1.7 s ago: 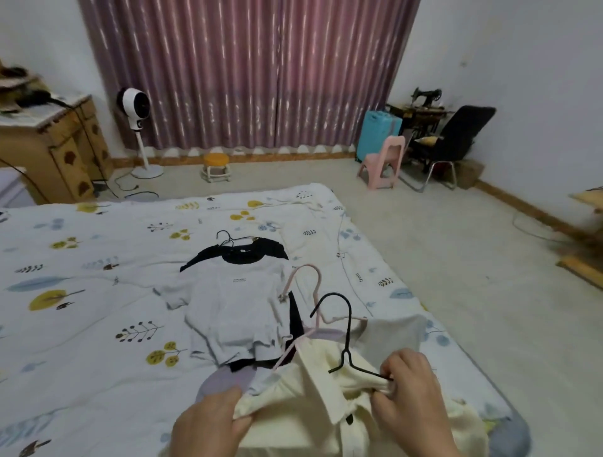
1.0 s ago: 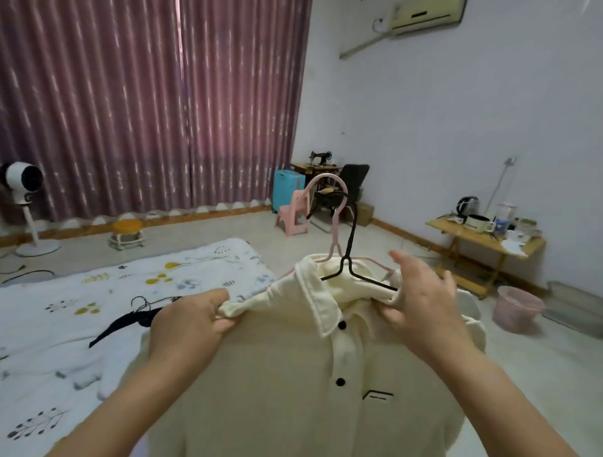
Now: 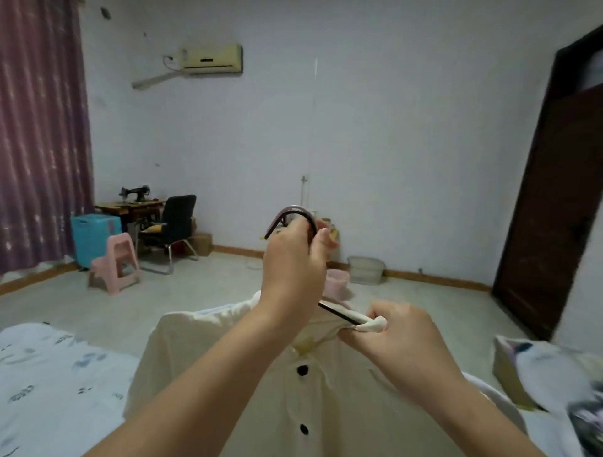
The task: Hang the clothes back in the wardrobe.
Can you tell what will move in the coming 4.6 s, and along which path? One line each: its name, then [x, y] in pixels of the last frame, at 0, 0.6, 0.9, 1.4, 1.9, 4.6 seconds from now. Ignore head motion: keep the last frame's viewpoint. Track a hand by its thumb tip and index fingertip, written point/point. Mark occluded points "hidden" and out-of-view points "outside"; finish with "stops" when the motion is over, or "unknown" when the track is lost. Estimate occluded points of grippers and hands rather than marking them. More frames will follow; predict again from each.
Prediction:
cream polo and pale blue shirt on hangers: [306, 391] outside hidden hidden hidden hidden
left hand: [326, 224]/[329, 229] outside unknown
right hand: [339, 330]/[366, 341] outside unknown

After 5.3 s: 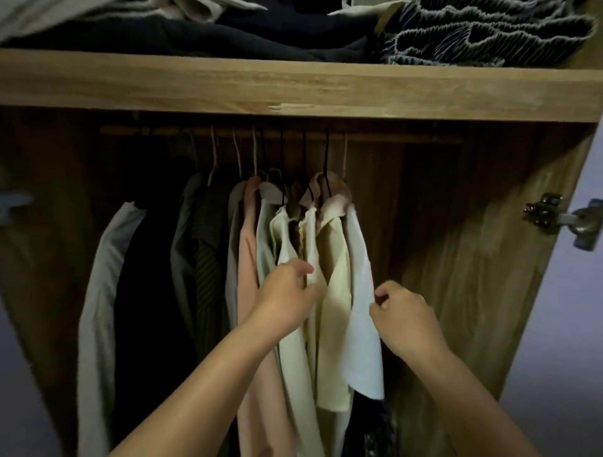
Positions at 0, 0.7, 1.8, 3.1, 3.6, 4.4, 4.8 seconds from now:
left hand: [315, 278]/[312, 257] [187, 429]/[176, 396] unknown
right hand: [368, 298]/[369, 291] [280, 434]/[271, 418] unknown

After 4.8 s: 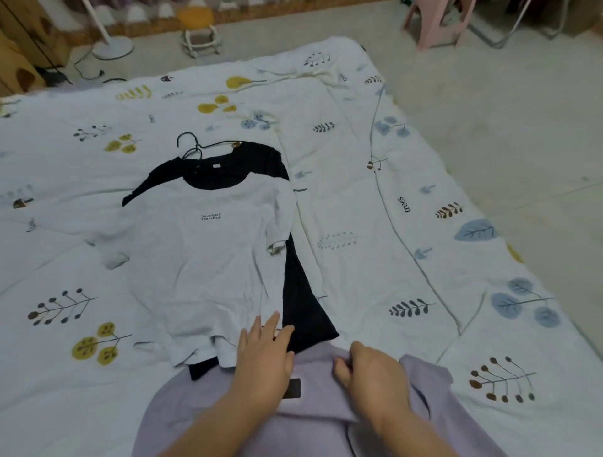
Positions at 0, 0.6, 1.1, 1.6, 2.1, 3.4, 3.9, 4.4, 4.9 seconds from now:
lilac T-shirt on blue hanger: [311, 419] outside hidden hidden hidden hidden hidden hidden hidden
left hand: [289, 342]/[290, 314] [264, 419]/[293, 380] unknown
right hand: [335, 352]/[350, 362] outside unknown

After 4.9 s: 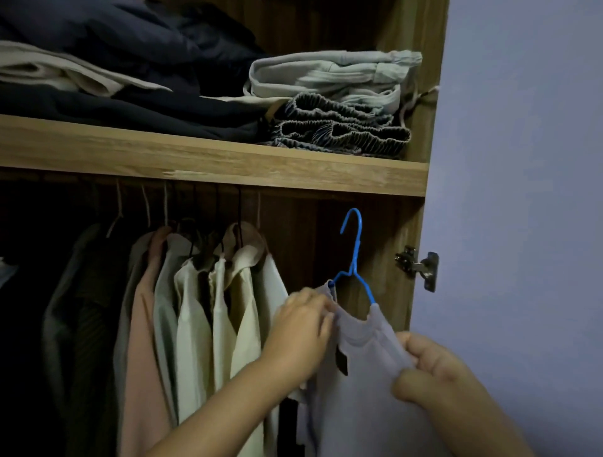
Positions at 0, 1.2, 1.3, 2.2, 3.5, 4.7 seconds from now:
lilac T-shirt on blue hanger: [358, 400] [287, 330] [289, 336] [281, 374] hidden hidden
left hand: [330, 304]/[337, 296] [270, 300]/[273, 264] [272, 304]/[273, 269] [187, 453]/[188, 415] unknown
right hand: [396, 400]/[362, 359] [269, 277]/[267, 271] [274, 285]/[272, 279] [253, 437]/[257, 431] unknown

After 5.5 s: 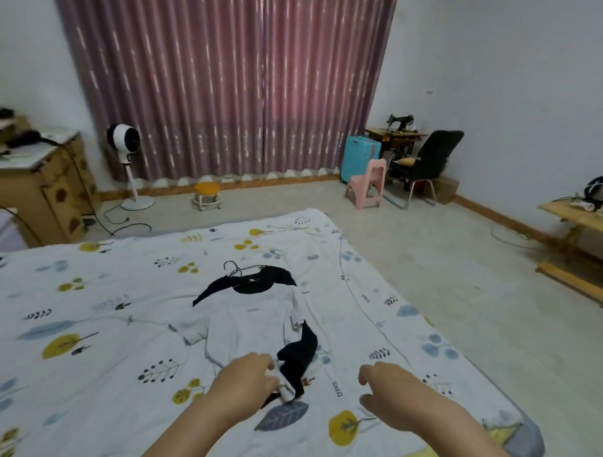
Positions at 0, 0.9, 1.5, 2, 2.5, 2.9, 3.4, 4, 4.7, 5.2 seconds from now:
white and black T-shirts on hangers: [250, 325] [250, 325] [255, 315] [257, 314] [253, 315] [244, 286] [247, 247] [262, 194] [307, 407] hidden
left hand: [279, 369]/[277, 357] [243, 308]/[237, 299] [239, 300]/[228, 291] [237, 297]/[227, 286] [234, 302]/[227, 294] [234, 253]/[229, 246] [213, 174]/[216, 183] [214, 74]/[203, 91] [124, 212]/[204, 207] unknown
right hand: [360, 388]/[361, 376] [283, 287]/[284, 281] [271, 276]/[274, 278] [265, 273]/[267, 270] [270, 282]/[273, 282] [265, 270]/[272, 269] [258, 221]/[263, 221] [241, 147]/[233, 125] unknown

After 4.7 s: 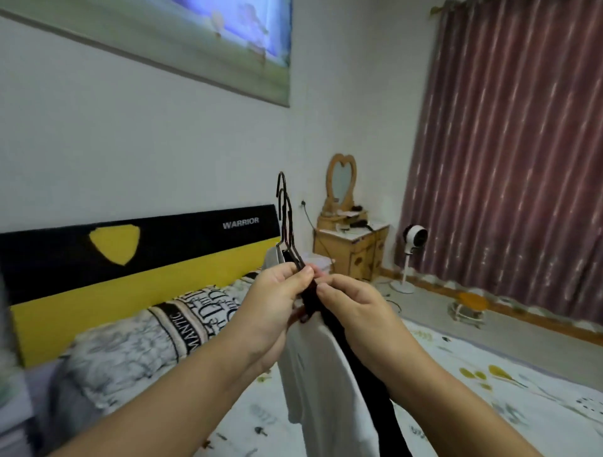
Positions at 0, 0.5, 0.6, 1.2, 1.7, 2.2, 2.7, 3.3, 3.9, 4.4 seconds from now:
white and black T-shirts on hangers: [334, 391] outside outside outside hidden hidden hidden hidden hidden hidden
left hand: [311, 267]/[325, 273] outside outside unknown
right hand: [309, 286]/[297, 303] outside outside unknown

